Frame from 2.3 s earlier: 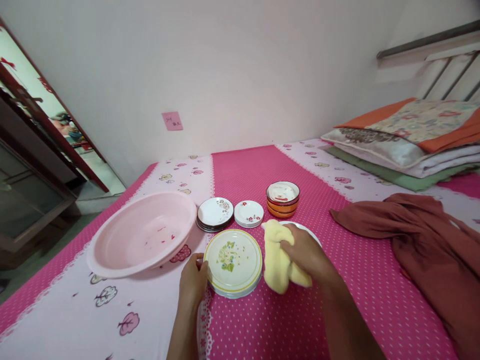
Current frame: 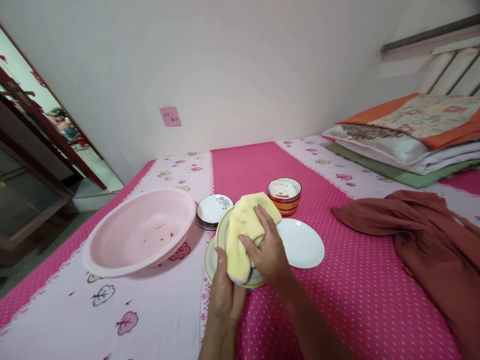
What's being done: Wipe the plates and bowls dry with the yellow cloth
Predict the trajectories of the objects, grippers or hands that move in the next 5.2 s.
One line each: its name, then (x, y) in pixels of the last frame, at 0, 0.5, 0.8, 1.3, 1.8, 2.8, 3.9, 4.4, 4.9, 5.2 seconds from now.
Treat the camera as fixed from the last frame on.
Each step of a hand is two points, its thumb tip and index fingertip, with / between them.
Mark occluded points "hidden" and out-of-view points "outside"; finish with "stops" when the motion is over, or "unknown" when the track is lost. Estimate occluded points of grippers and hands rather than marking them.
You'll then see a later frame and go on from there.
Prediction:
yellow cloth: (246, 230) (237, 262) (257, 225) (225, 242) (263, 240) (267, 242) (258, 237) (244, 256) (258, 226) (256, 225)
yellow-rimmed floral plate: (239, 248) (224, 242) (237, 248) (255, 250) (247, 263) (230, 255) (221, 216) (206, 253) (209, 245) (237, 251)
left hand: (220, 242)/(237, 229) (191, 243)/(210, 228) (205, 241)/(224, 227) (209, 244)/(223, 231) (236, 257)/(231, 240) (210, 243)/(210, 231) (196, 236)/(207, 229) (182, 253)/(187, 231) (197, 263)/(191, 232) (233, 274)/(229, 234)
right hand: (244, 234)/(254, 207) (254, 276)/(238, 283) (262, 234)/(253, 214) (232, 269)/(213, 233) (263, 232)/(264, 206) (260, 237)/(261, 224) (246, 238)/(251, 231) (249, 244)/(239, 235) (253, 235)/(265, 203) (256, 232)/(257, 205)

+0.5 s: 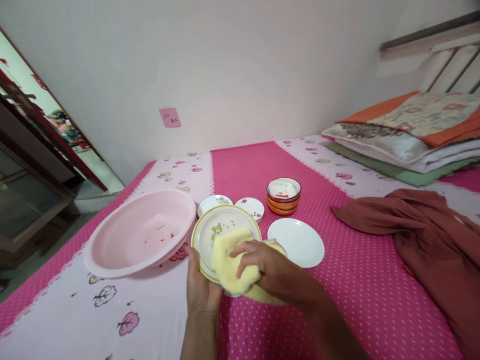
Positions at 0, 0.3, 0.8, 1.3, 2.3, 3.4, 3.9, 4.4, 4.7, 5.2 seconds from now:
yellow cloth: (237, 262) (256, 225) (227, 243) (263, 240) (265, 243) (256, 237) (240, 256) (256, 226) (254, 225) (244, 233)
yellow-rimmed floral plate: (223, 242) (236, 248) (253, 251) (246, 263) (231, 255) (221, 217) (207, 254) (209, 246) (236, 251) (242, 263)
left hand: (190, 243)/(210, 228) (205, 242)/(224, 227) (209, 244)/(222, 232) (236, 257)/(231, 241) (210, 243)/(210, 231) (196, 236)/(207, 230) (182, 254)/(187, 231) (197, 264)/(191, 233) (232, 274)/(228, 235) (237, 271)/(234, 240)
right hand: (254, 276)/(238, 283) (262, 234)/(253, 214) (232, 269)/(212, 234) (262, 232)/(263, 206) (259, 237)/(261, 224) (245, 238)/(250, 232) (249, 244)/(238, 235) (252, 235)/(264, 203) (255, 232)/(256, 205) (251, 250)/(241, 222)

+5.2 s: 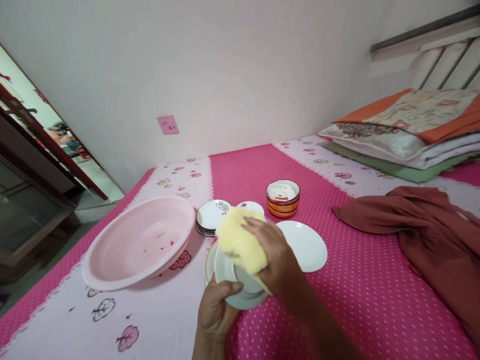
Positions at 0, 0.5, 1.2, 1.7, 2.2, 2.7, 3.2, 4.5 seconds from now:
yellow cloth: (241, 240) (240, 285) (239, 308) (251, 307) (251, 307) (251, 307) (251, 307) (241, 309)
yellow-rimmed floral plate: (242, 270) (209, 251) (186, 252) (209, 252) (243, 237) (299, 239) (304, 242) (298, 249)
left hand: (238, 279)/(234, 246) (195, 263)/(191, 244) (164, 264)/(153, 247) (193, 258)/(199, 238) (206, 245)/(203, 237) (222, 248)/(221, 246) (211, 249)/(211, 246) (204, 255)/(200, 257)
right hand: (251, 256)/(240, 227) (245, 267)/(240, 253) (232, 313)/(230, 266) (217, 287)/(210, 278) (265, 230)/(257, 229) (322, 220)/(316, 229) (328, 229)/(322, 239) (236, 293)/(238, 252)

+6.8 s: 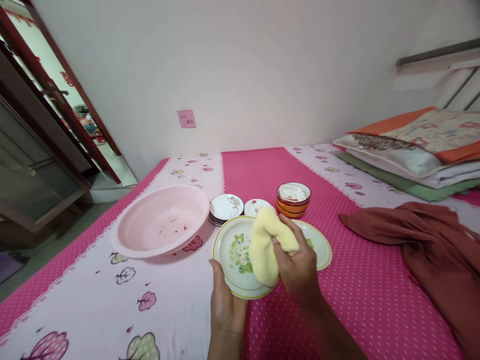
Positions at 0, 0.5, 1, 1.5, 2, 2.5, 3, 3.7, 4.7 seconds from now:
yellow cloth: (268, 243) (247, 240) (232, 264) (258, 252) (242, 248) (251, 269) (243, 258) (284, 254) (275, 256)
yellow-rimmed floral plate: (244, 257) (268, 256) (253, 251) (255, 251) (281, 258) (247, 250) (275, 251) (259, 256) (272, 264)
left hand: (215, 257)/(230, 242) (222, 259)/(239, 243) (206, 260)/(224, 244) (212, 258)/(229, 244) (227, 259)/(239, 244) (209, 259)/(218, 243) (222, 259)/(234, 245) (231, 263)/(229, 248) (243, 267)/(237, 250)
right hand: (276, 237)/(279, 216) (241, 256)/(243, 228) (234, 293)/(217, 267) (268, 265)/(254, 234) (243, 268)/(234, 239) (257, 284)/(247, 281) (250, 270)/(233, 241) (288, 251)/(277, 243) (271, 243)/(271, 234)

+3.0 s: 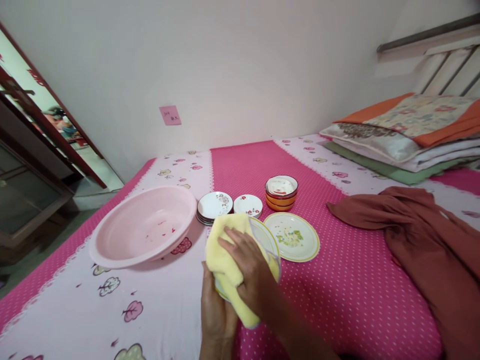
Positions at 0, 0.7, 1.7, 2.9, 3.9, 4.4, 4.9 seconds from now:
yellow cloth: (229, 258) (270, 251) (262, 253) (236, 256) (230, 273) (246, 262) (221, 277)
yellow-rimmed floral plate: (247, 255) (232, 261) (240, 270) (207, 255) (207, 252) (213, 249) (204, 247)
left hand: (208, 261)/(220, 245) (218, 263)/(216, 248) (229, 268)/(225, 250) (191, 259)/(188, 250) (185, 263)/(183, 254) (193, 256)/(204, 239) (185, 262)/(188, 249)
right hand: (236, 270)/(217, 241) (273, 247)/(263, 239) (257, 240)/(258, 231) (237, 246)/(238, 236) (229, 264)/(229, 254) (241, 263)/(240, 249) (245, 276)/(228, 271)

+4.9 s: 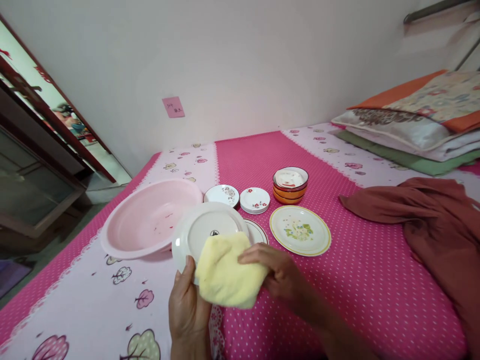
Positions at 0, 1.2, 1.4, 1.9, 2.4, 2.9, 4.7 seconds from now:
yellow cloth: (229, 270) (237, 250) (243, 248) (261, 264) (222, 257) (223, 258) (238, 315)
yellow-rimmed floral plate: (210, 240) (243, 230) (252, 231) (236, 245) (198, 242) (202, 246) (277, 219)
left hand: (192, 255)/(195, 242) (224, 255)/(220, 239) (233, 258)/(231, 241) (215, 253)/(215, 239) (179, 254)/(194, 237) (197, 252)/(197, 240) (258, 209)/(250, 217)
right hand: (253, 270)/(236, 264) (232, 281)/(222, 248) (235, 265)/(220, 243) (266, 231)/(262, 216) (225, 288)/(214, 248) (222, 280)/(216, 255) (228, 334)/(232, 313)

